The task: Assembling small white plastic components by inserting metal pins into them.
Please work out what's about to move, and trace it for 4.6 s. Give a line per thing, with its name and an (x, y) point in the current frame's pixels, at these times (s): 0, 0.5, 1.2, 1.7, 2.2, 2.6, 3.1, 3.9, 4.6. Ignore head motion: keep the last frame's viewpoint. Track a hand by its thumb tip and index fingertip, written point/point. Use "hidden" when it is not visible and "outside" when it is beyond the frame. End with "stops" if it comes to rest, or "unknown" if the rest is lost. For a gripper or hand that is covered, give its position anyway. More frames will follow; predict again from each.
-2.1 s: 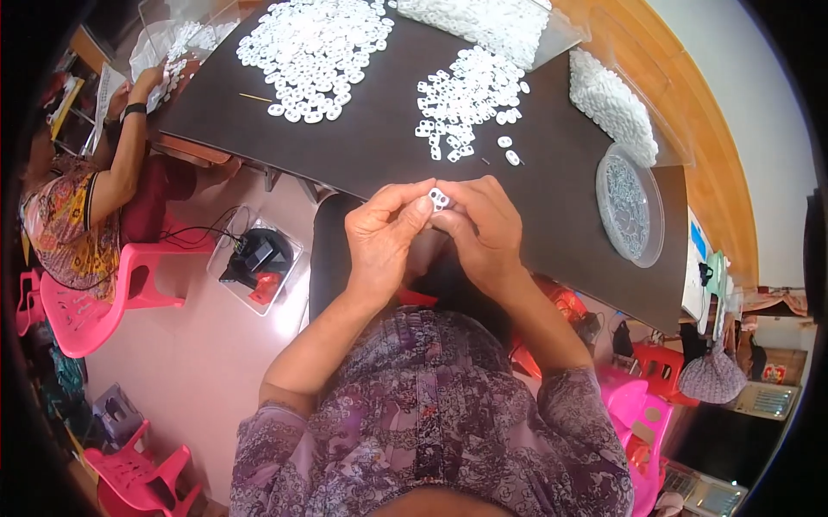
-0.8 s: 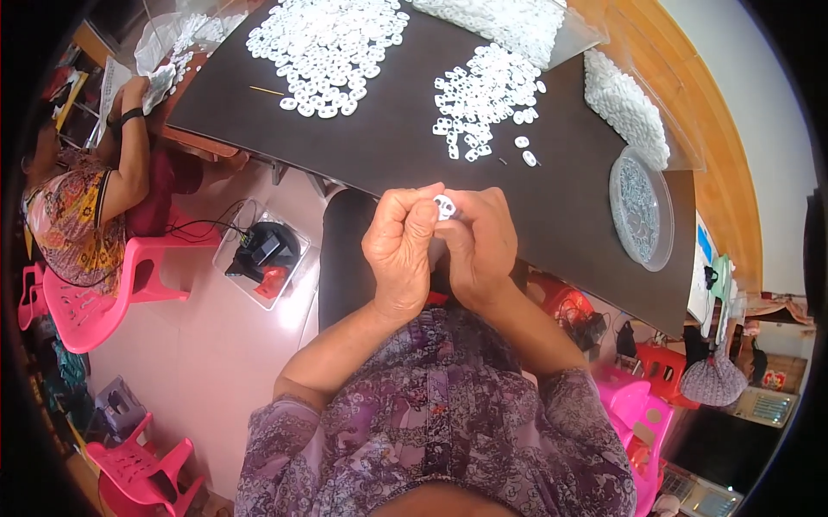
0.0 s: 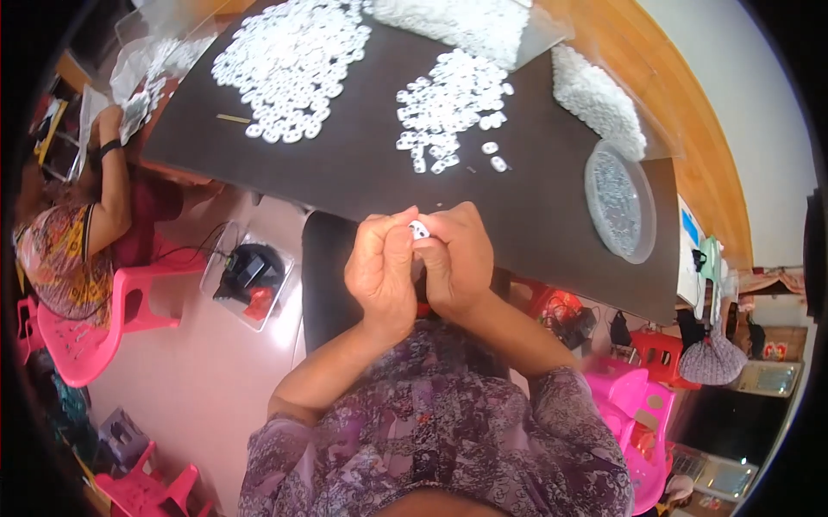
white plastic buckle assembly: (419, 230) (621, 125) hidden hidden hidden hidden hidden hidden hidden
white rectangular plastic piece: (439, 167) (439, 167) (439, 167) (439, 167) hidden hidden hidden (435, 193) (429, 204)
small metal pin: (510, 168) (510, 168) (510, 168) (514, 166) (517, 165) (514, 175) (497, 182) (446, 199) (431, 204)
left hand: (403, 229)/(412, 215) (448, 214)/(447, 199) (461, 206)/(461, 193) (465, 211)/(469, 199) (435, 179)/(435, 179) (435, 178)/(434, 175) (440, 179)/(440, 176) (439, 197)/(439, 184) (429, 198)/(434, 202)
right hand: (420, 236)/(425, 219) (624, 132)/(627, 127) (528, 161)/(528, 150) (512, 171)/(514, 171) (524, 167)/(527, 166) (516, 176)/(519, 175) (500, 186)/(503, 179) (453, 206)/(455, 189) (440, 208)/(442, 192)

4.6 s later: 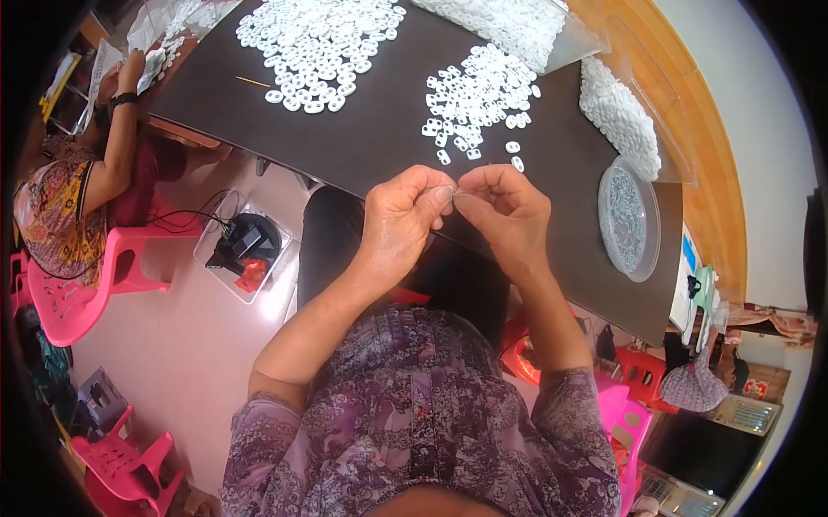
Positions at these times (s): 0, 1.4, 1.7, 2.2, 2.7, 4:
white rectangular plastic piece: (450, 193) hidden (436, 187) (438, 185) (446, 186) (428, 186)
white oval plastic piece: (517, 164) (517, 164) (517, 164) (518, 164) (473, 185) (442, 175)
small metal pin: (455, 193) hidden (446, 187) (447, 185) (456, 188) (433, 182)
left hand: (451, 187)/(454, 191) (431, 186)/(441, 189) (434, 178)/(441, 181) (436, 179)/(442, 181) (444, 182)/(450, 183) (424, 181)/(430, 174)
right hand: (459, 199)/(463, 183) (444, 194)/(446, 184) (532, 164)/(531, 156) (520, 167)/(526, 163) (481, 182)/(472, 173) (453, 176)/(447, 164)

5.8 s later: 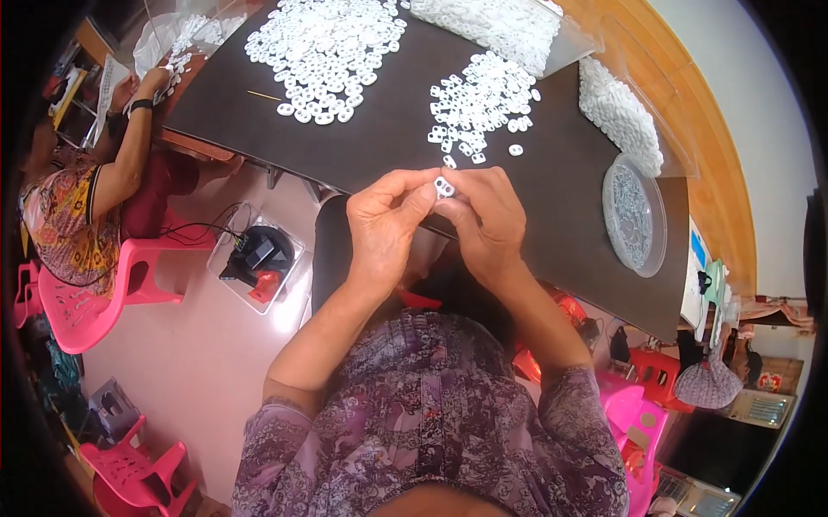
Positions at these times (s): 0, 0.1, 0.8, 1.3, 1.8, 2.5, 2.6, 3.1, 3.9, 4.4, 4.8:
white oval plastic piece: (444, 187) (443, 188) (439, 189) (438, 198) (448, 198) (686, 114) (680, 113) hidden hidden hidden hidden
left hand: (429, 185)/(438, 174) (429, 188)/(437, 175) (426, 190)/(433, 175) (426, 197)/(432, 189) (432, 195)/(440, 196) (483, 166)/(493, 162) (487, 162)/(494, 160) (488, 173)/(489, 169) (515, 191)/(514, 184) (515, 139)/(522, 133) (533, 130)/(528, 129)
right hand: (447, 196)/(450, 173) (446, 199)/(451, 176) (439, 200)/(443, 181) (430, 208)/(442, 189) (451, 205)/(456, 194) (687, 118)/(688, 118) (682, 111)/(684, 112) (634, 125)/(638, 118) (528, 183)/(517, 188) (548, 174)/(545, 185) (553, 174)/(549, 184)

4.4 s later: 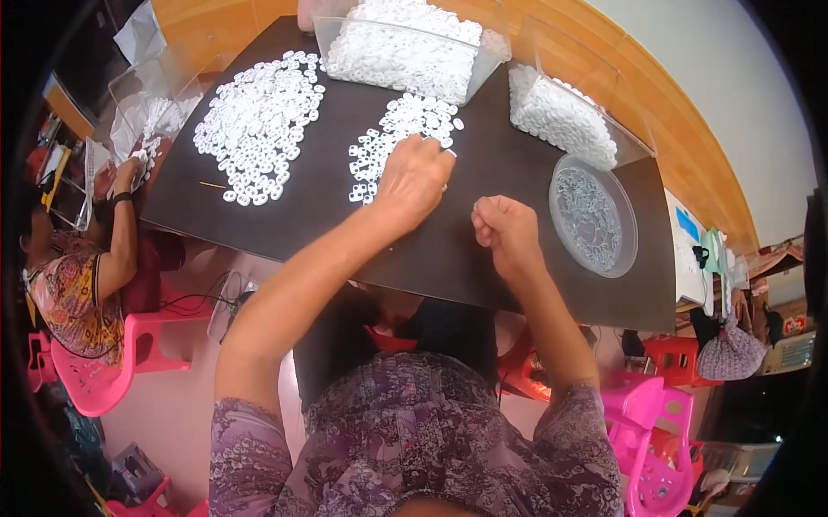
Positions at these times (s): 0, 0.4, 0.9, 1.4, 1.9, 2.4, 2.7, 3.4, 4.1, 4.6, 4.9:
small metal pin: hidden hidden hidden hidden (419, 243) (400, 248) (393, 251) (388, 254) (387, 253) stops
white rectangular plastic piece: hidden hidden hidden hidden (409, 243) (390, 246) (384, 249) stops
left hand: (438, 176)/(443, 168) (463, 160)/(458, 160) (471, 167)/(471, 165) (454, 209)/(446, 213) (402, 236)/(405, 231) (390, 251)/(391, 236) (385, 251)/(387, 245) (382, 255)/(383, 251) stops
right hand: (477, 202)/(477, 214) (483, 201)/(482, 212) (490, 199)/(487, 211) (486, 220)/(483, 220) (429, 243)/(430, 226) (411, 251)/(411, 236) (404, 253)/(404, 241) (399, 257)/(400, 241) (396, 257)/(397, 242) (393, 246)/(394, 241) (392, 248)/(394, 247)

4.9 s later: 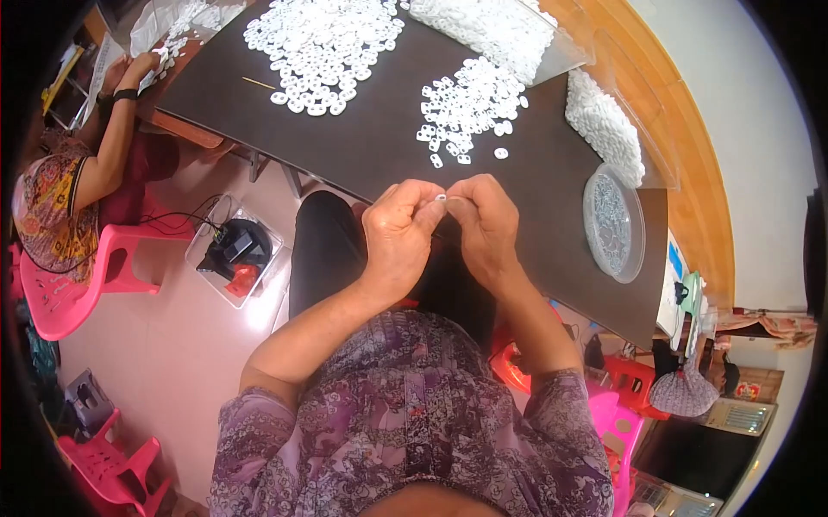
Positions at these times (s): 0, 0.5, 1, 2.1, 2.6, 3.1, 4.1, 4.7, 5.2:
white rectangular plastic piece: (441, 198) (435, 194) (441, 185) (440, 187) (430, 188) (425, 187) (425, 192) (437, 194) (438, 197)
white oval plastic piece: (501, 153) (501, 153) (499, 158) (453, 185) (454, 188) (448, 185) (437, 190) stops
left hand: (438, 201)/(437, 196) (435, 197)/(436, 190) (441, 188)/(441, 175) (438, 191)/(444, 181) (428, 191)/(432, 183) (425, 191)/(428, 182) (431, 197)/(430, 185) (432, 194)/(432, 177) (432, 183)/(436, 175)
right hand: (454, 197)/(456, 197) (502, 171)/(499, 165) (503, 162)/(506, 154) (462, 185)/(449, 179) (458, 188)/(451, 174) (454, 187)/(449, 173) (445, 193)/(442, 178) (447, 196)/(444, 180) (441, 204)/(447, 175)

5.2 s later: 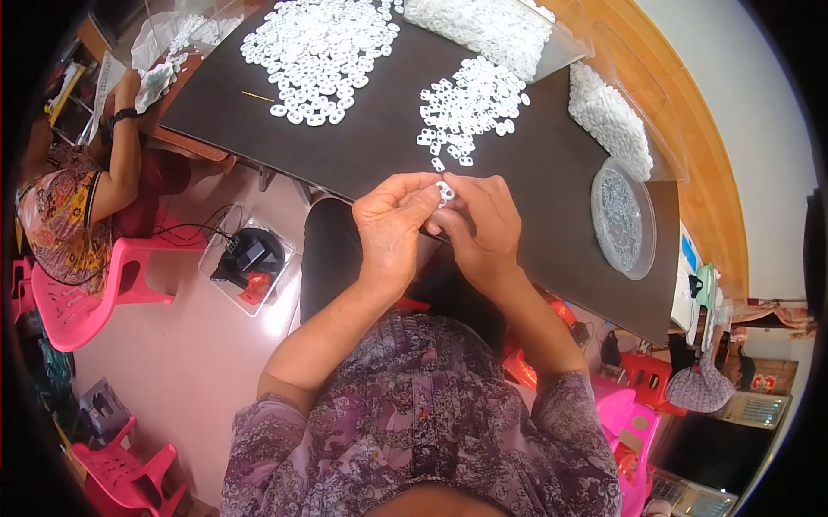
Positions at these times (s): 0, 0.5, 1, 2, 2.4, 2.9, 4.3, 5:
white rectangular plastic piece: (442, 200) (444, 204) (438, 211) (436, 213) (436, 213) (432, 207) (415, 211) (409, 209)
white oval plastic piece: (445, 190) (447, 195) (439, 200) (433, 200) (433, 203) (430, 196) (418, 200) (411, 197)
left hand: (436, 186)/(440, 178) (435, 196)/(440, 179) (426, 198)/(433, 188) (423, 207)/(423, 187) (429, 217)/(427, 187) (424, 206)/(418, 185) (407, 207)/(410, 186) (400, 205)/(399, 185)
right hand: (446, 207)/(450, 178) (449, 208)/(456, 182) (438, 213)/(446, 188) (449, 204)/(443, 192) (447, 205)/(441, 193) (446, 201)/(445, 188) (432, 206)/(430, 193) (426, 206)/(423, 192)

